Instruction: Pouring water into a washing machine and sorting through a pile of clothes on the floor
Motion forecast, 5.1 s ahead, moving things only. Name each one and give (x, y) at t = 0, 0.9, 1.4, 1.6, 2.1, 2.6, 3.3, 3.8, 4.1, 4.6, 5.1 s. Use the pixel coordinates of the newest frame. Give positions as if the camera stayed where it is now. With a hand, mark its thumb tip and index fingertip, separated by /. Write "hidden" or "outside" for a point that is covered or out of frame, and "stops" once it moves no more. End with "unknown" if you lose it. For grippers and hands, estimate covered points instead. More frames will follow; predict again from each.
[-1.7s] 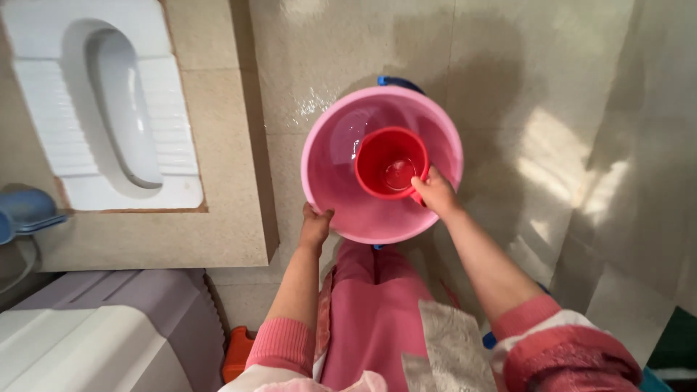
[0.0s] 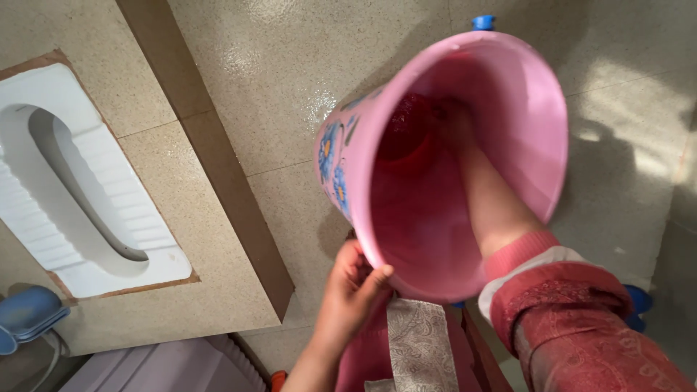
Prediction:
red plastic mug: (405, 133) (373, 285) hidden outside outside outside outside outside outside outside outside
pink bucket with blue flowers: (446, 163) (357, 188) stops
left hand: (389, 268)/(381, 256) (280, 333)/(269, 294) outside outside outside outside outside outside outside outside outside
right hand: (432, 110)/(431, 100) (457, 269)/(464, 217) unknown

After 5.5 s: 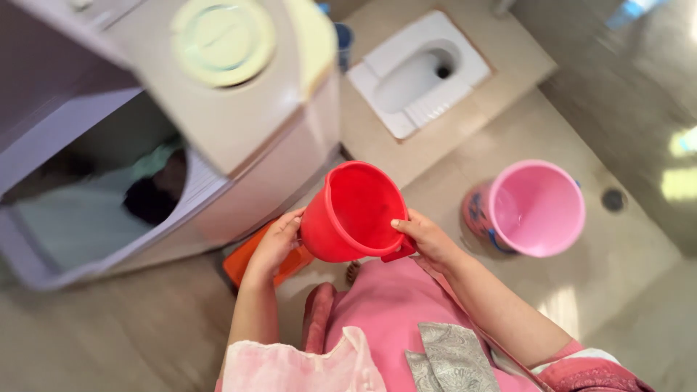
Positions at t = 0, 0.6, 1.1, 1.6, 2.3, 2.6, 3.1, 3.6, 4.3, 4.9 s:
red plastic mug: (356, 212) (546, 211) (564, 216) (529, 208) (495, 228) (502, 228) (510, 217) (520, 204) (586, 222) (626, 237)
pink bucket with blue flowers: (528, 209) (528, 209) (528, 209) (527, 204) (565, 200) (569, 198) (571, 197) (567, 196) (534, 202) (601, 173)
left hand: (299, 219)/(307, 208) (490, 202)/(487, 198) (484, 210)/(475, 211) (485, 198)/(465, 192) (542, 218)/(537, 217) (555, 220)/(551, 217) (558, 215)/(556, 213) (539, 196)/(535, 198) (496, 204)/(491, 206) (558, 166)/(551, 156)
right hand: (389, 225)/(382, 214) (564, 236)/(558, 234) (568, 227)/(564, 234) (528, 214)/(530, 220) (499, 234)/(499, 229) (496, 221)/(499, 220) (513, 212)/(513, 212) (537, 212)/(535, 208) (616, 242)/(614, 239) (647, 263)/(648, 259)

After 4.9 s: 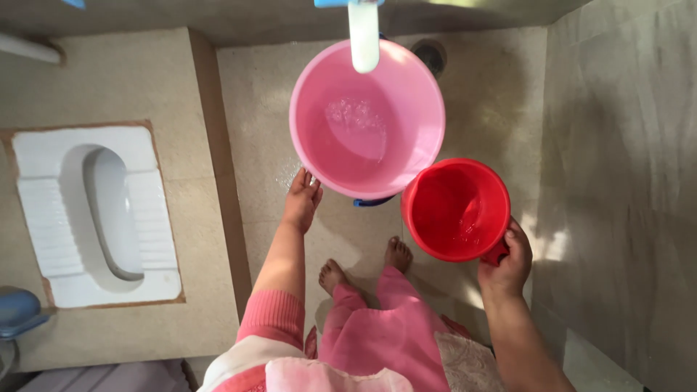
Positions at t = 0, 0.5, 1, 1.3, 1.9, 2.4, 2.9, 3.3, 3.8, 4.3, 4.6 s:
red plastic mug: (456, 210) (466, 203) (475, 168) (511, 131) (556, 93) (455, 155) outside outside outside outside outside
pink bucket with blue flowers: (367, 120) (343, 115) stops
left hand: (315, 185)/(302, 169) outside outside (399, 27)/outside (419, 71)/(424, 31) (333, 288)/(331, 265) outside outside outside outside outside
right hand: (502, 234)/(501, 220) (519, 241)/(509, 233) (533, 196)/(530, 176) (583, 156)/(579, 133) (656, 116)/(644, 85) (577, 135)/(566, 102) outside outside outside outside outside

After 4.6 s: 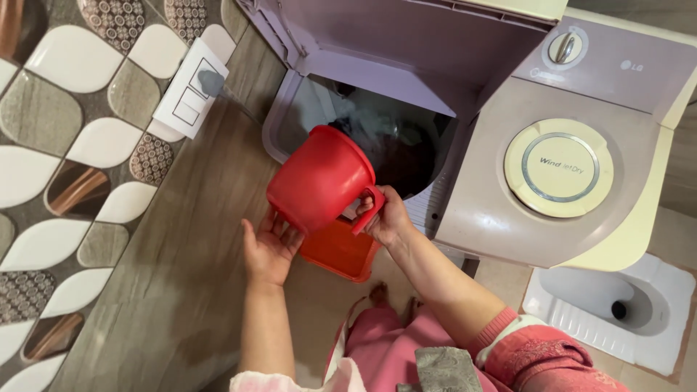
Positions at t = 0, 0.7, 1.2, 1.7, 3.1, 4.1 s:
red plastic mug: (321, 180) (372, 166) (589, 137) (639, 81) hidden hidden
left hand: (244, 218)/(275, 207) (285, 182)/(314, 177) (390, 193)/(407, 189) (390, 196)/(405, 195) outside outside
right hand: (374, 187)/(369, 192) (432, 186)/(407, 197) (651, 187)/(653, 162) (690, 111)/(692, 88) (345, 305)/(334, 298) outside

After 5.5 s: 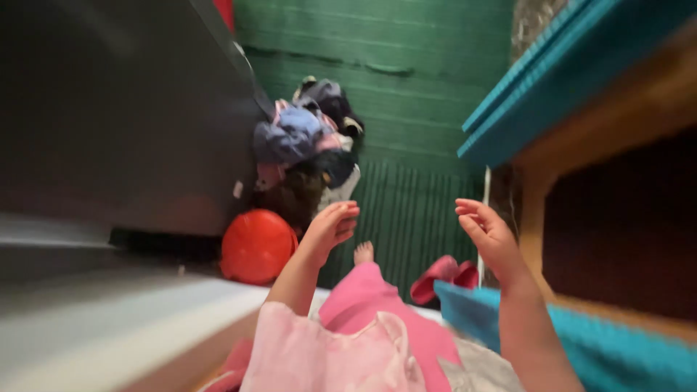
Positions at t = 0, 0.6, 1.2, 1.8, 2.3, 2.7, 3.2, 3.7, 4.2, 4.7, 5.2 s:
blue garment: (290, 135) (290, 135) (290, 135) (287, 129) (324, 187) (323, 219) (290, 199) (264, 144) (315, 177) stops
pink velvet garment with sequin patch: (327, 142) (327, 142) (327, 142) (327, 142) (327, 142) (300, 151) (321, 101) (334, 32) (316, 53) (270, 78) (312, 137)
left hand: (347, 207)/(354, 204) (302, 153)/(307, 153) (303, 166)/(306, 171) (306, 171)/(284, 168) (332, 236)/(328, 244) (311, 226)/(312, 237) (256, 214)/(259, 220) (258, 162)/(257, 153) (280, 103)/(283, 85) (247, 75)/(237, 71) (273, 134)/(266, 151)
right hand: (464, 219)/(459, 202) (371, 121)/(368, 117) (326, 142)/(329, 136) (310, 140)/(311, 138) (322, 149)/(322, 151) (317, 178)/(312, 177) (336, 76)/(337, 75) (348, 8)/(345, 10) outside (291, 49)/(287, 46) (325, 139)/(298, 144)

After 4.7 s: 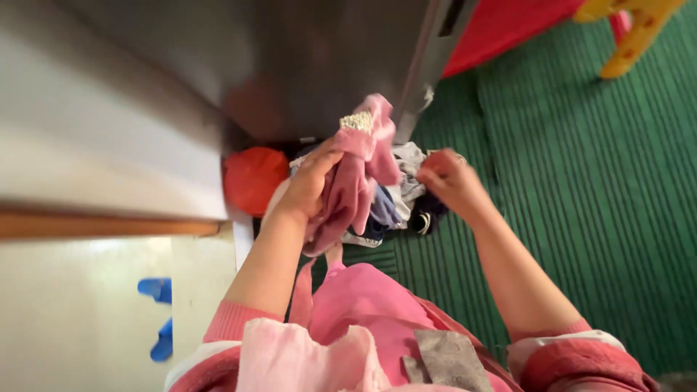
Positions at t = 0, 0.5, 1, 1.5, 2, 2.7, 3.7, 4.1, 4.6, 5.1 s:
pink velvet garment with sequin patch: (351, 174) (305, 240) (195, 321) outside (111, 379) (120, 367) (154, 333) (173, 317) (193, 317) (195, 334)
left hand: (339, 152)/(347, 136) (238, 229)/(248, 211) (256, 357)/(236, 333) outside outside outside (143, 381)/(145, 378) (141, 382)/(154, 387) (165, 372)/(174, 370) (170, 377)/(173, 374)
right hand: (415, 172)/(422, 164) (331, 241)/(318, 214) (230, 270)/(196, 282) (120, 380)/(99, 390) (116, 391)/(108, 368) (142, 351)/(132, 334) (173, 324)/(163, 306) (204, 299)/(199, 277) (206, 342)/(210, 291) (212, 345)/(218, 301)

